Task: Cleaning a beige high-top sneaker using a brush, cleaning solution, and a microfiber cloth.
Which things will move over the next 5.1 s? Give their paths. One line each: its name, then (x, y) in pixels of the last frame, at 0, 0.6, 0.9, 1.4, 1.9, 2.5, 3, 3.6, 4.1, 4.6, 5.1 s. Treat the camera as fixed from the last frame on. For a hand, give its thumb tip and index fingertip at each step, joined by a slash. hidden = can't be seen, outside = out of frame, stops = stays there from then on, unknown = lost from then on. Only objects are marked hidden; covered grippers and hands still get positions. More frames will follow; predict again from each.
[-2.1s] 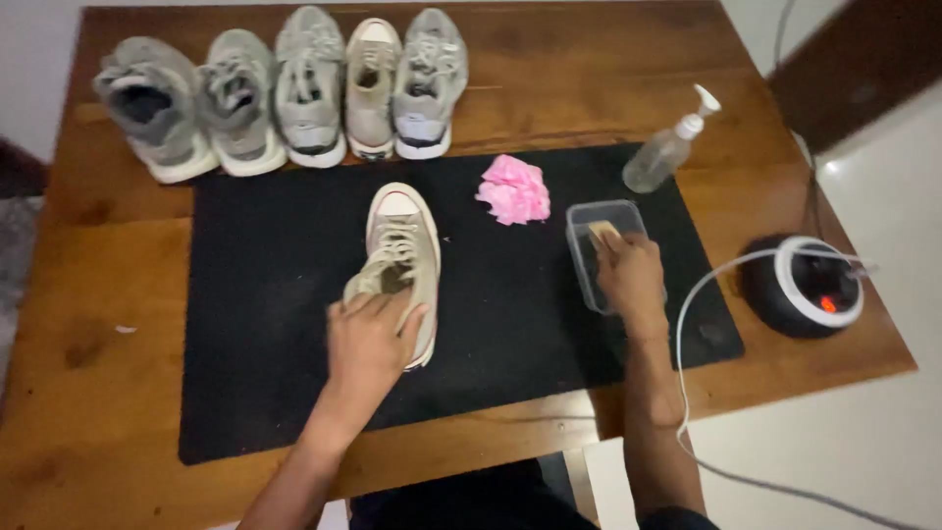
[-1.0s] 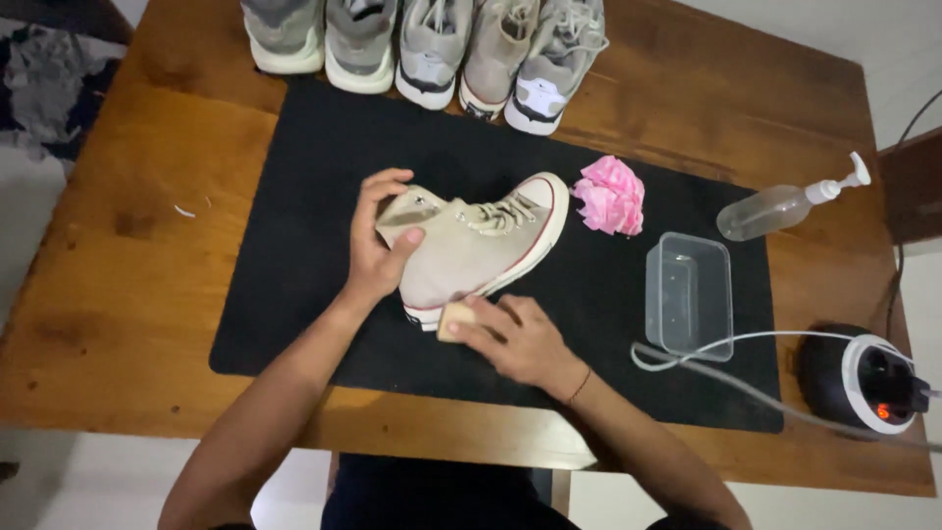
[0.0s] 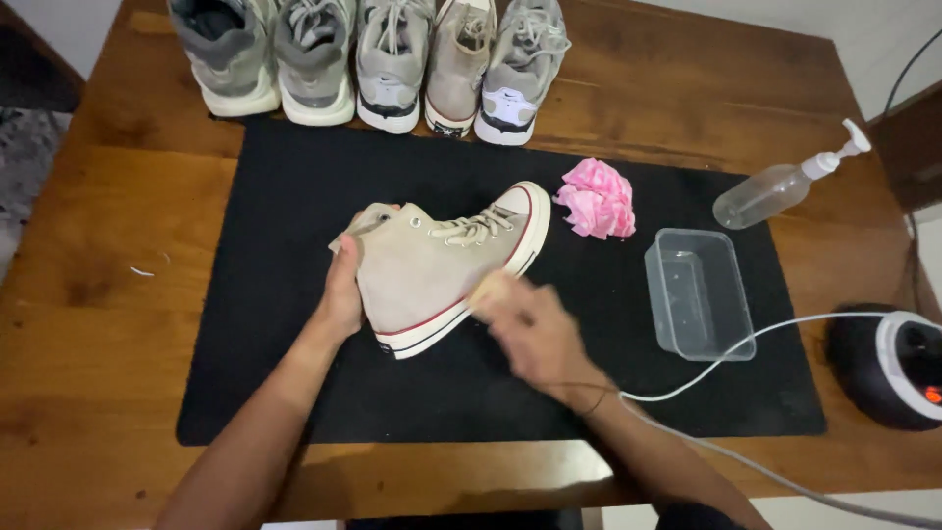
wooden shoe brush: (495, 294) (494, 303) (500, 288) (474, 305) (501, 279) (444, 319) (447, 312) (485, 288) (484, 285) (504, 270) (418, 340)
left hand: (355, 221)/(389, 202) (403, 249)/(412, 215) (383, 237)/(395, 227) (349, 244)/(352, 224) (352, 237)/(359, 233) (355, 250)/(358, 272) (342, 243)/(359, 272) (345, 240)/(360, 270) (346, 236)/(360, 272) (350, 236)/(365, 268) (345, 232)/(368, 265)
right hand: (537, 284)/(540, 248) (490, 342)/(478, 319) (525, 296)/(521, 276) (466, 324)/(484, 330) (515, 288)/(497, 278) (437, 336)/(456, 283) (446, 328)/(435, 317) (474, 301)/(490, 269) (487, 305)/(462, 299) (507, 287)/(515, 260) (437, 361)/(403, 351)

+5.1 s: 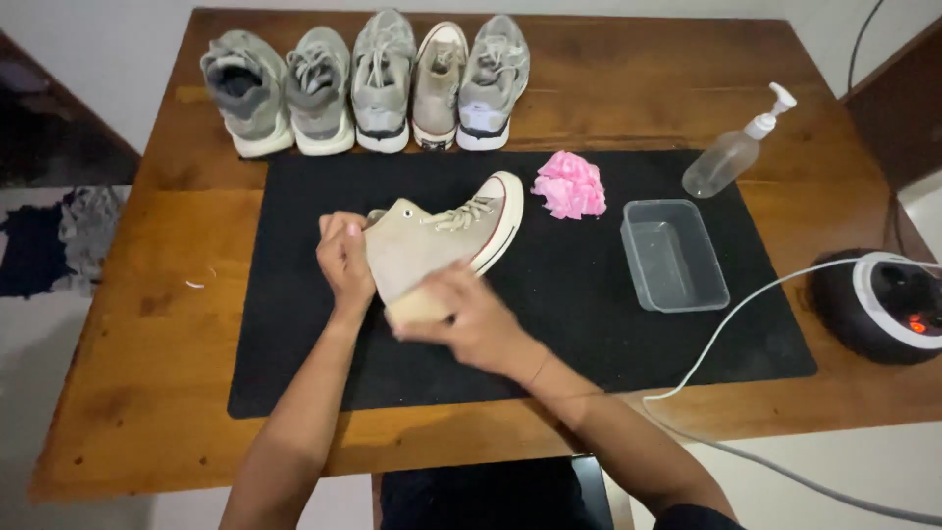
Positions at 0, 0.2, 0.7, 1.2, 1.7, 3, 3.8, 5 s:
wooden shoe brush: (418, 308) (447, 271) (452, 266) (439, 285) (445, 288) (476, 250) hidden (576, 263)
pink microfiber cloth: (570, 185) (570, 185) (570, 185) (570, 185) (570, 185) (570, 185) (570, 185) (466, 257)
right hand: (436, 323)/(407, 319) (474, 288)/(457, 245) (466, 287)/(436, 281) (454, 318)/(426, 302) (459, 308)/(432, 306) (481, 272)/(464, 262) (545, 257)/(552, 235) (453, 287)/(456, 259)

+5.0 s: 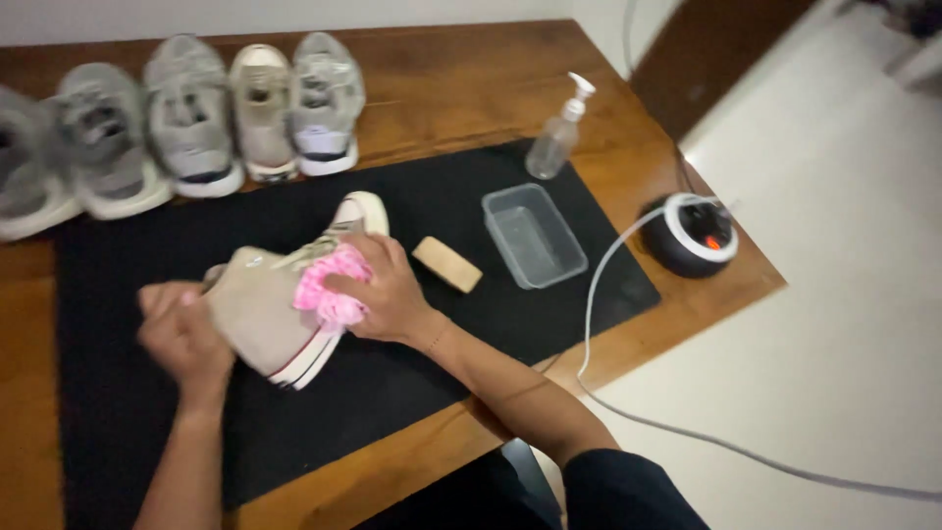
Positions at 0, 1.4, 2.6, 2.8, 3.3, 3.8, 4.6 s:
beige high-top sneaker: (290, 299) (264, 296) (300, 294) stops
pink microfiber cloth: (333, 287) (316, 320) (346, 303) (320, 328) (297, 370) (351, 277) (436, 190)
left hand: (189, 293)/(217, 308) (153, 304)/(183, 312) (189, 293)/(219, 312) (189, 288)/(220, 314) (186, 289)/(220, 318) (188, 288)/(218, 319) (182, 289)/(215, 309)
right hand: (325, 322)/(321, 291) (305, 332)/(292, 315) (334, 308)/(341, 289) (299, 340)/(303, 320) (298, 361)/(284, 347) (349, 273)/(346, 260) (416, 243)/(422, 206)

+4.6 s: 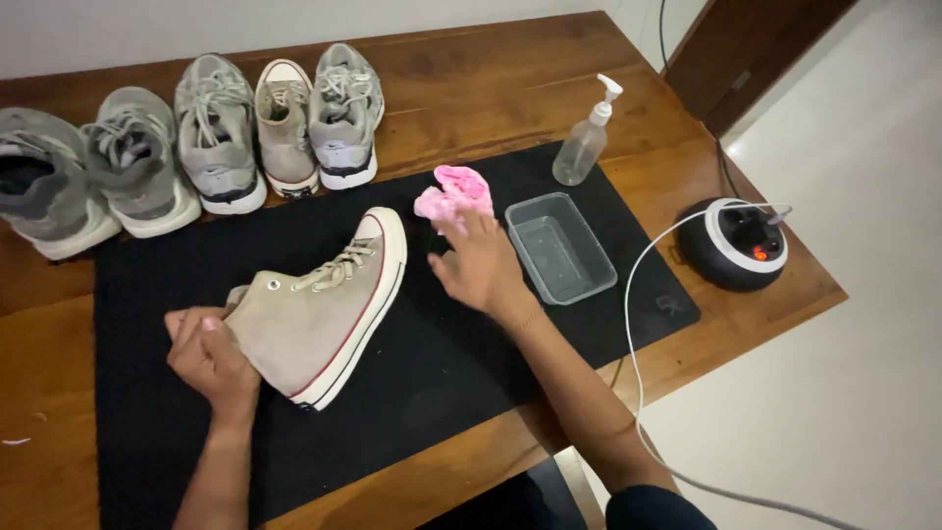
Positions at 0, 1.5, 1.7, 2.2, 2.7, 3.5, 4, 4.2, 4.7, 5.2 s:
beige high-top sneaker: (321, 311) (342, 312) (347, 320) (350, 318) (338, 323) (342, 320) (346, 323) (350, 325) (349, 330) (338, 336)
wooden shoe brush: hidden (348, 355) (370, 321) (347, 349) (328, 353) (334, 319) (369, 334) (430, 292) (480, 294) (480, 294)
pink microfiber cloth: (456, 196) (456, 196) (456, 196) (456, 196) (456, 196) (456, 196) (456, 196) (456, 196) (450, 205) (420, 231)
left hand: (204, 316)/(237, 333) (267, 325)/(293, 331) (260, 323)/(291, 320) (263, 323)/(297, 324) (259, 332)/(299, 333) (255, 331)/(288, 339) (256, 337)/(290, 337) (255, 334)/(289, 336) (260, 332)/(285, 343) (262, 326)/(279, 349)
right hand: (432, 258)/(437, 221) (370, 373)/(347, 358) (383, 349)/(364, 334) (361, 378)/(336, 370) (345, 374)/(306, 385) (361, 349)/(322, 358) (385, 359)/(358, 354) (435, 322)/(415, 304) (468, 212)/(457, 182) (418, 251)/(414, 223)

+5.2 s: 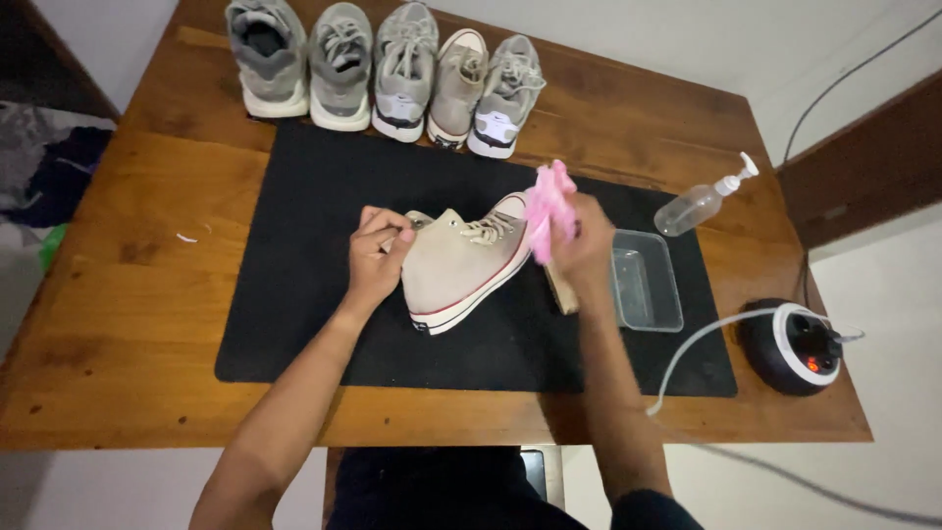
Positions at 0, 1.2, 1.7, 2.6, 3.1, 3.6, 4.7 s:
beige high-top sneaker: (461, 262) (469, 251) (469, 260) (468, 264) (477, 258) (491, 270) (496, 281)
wooden shoe brush: (562, 290) (562, 290) (562, 290) (598, 258) (636, 268) (627, 270) (513, 315)
pink microfiber cloth: (549, 211) (410, 291) (568, 198) (593, 210) stops
left hand: (414, 227)/(410, 251) (402, 230)/(402, 252) (408, 228)/(402, 258) (416, 243)/(414, 251) (425, 241)/(418, 253) (484, 306)/(443, 261) (440, 334)/(484, 295)
right hand: (544, 225)/(551, 202) (427, 299)/(420, 284) (578, 203)/(580, 183) (583, 261)/(595, 247) (622, 275)/(629, 266) (623, 276)/(633, 267) (516, 330)/(519, 313)

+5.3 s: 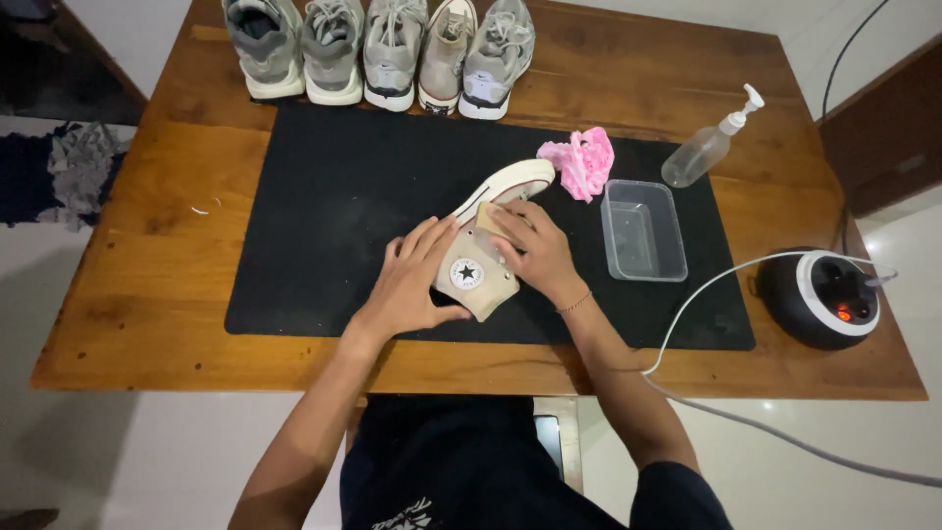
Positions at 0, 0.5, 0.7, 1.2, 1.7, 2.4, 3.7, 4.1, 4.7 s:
beige high-top sneaker: (480, 246) (476, 244) (467, 241) stops
wooden shoe brush: (496, 221) (500, 222) (494, 223) (493, 236) (469, 236) (495, 218) (426, 257) (482, 224) (473, 234)
left hand: (463, 316)/(455, 227) (526, 353)/(517, 325) (488, 308)/(484, 295) (411, 251)/(419, 242) (410, 257)/(435, 237) (412, 261)/(431, 237) (463, 296)/(466, 294) (472, 288)/(470, 288) (469, 278)/(461, 262)
right hand: (494, 236)/(489, 213) (506, 239)/(496, 204) (497, 238)/(490, 204) (492, 248)/(487, 217) (468, 261)/(468, 246) (487, 246)/(478, 226) (441, 276)/(425, 254) (477, 258)/(468, 245) (483, 253)/(485, 245)

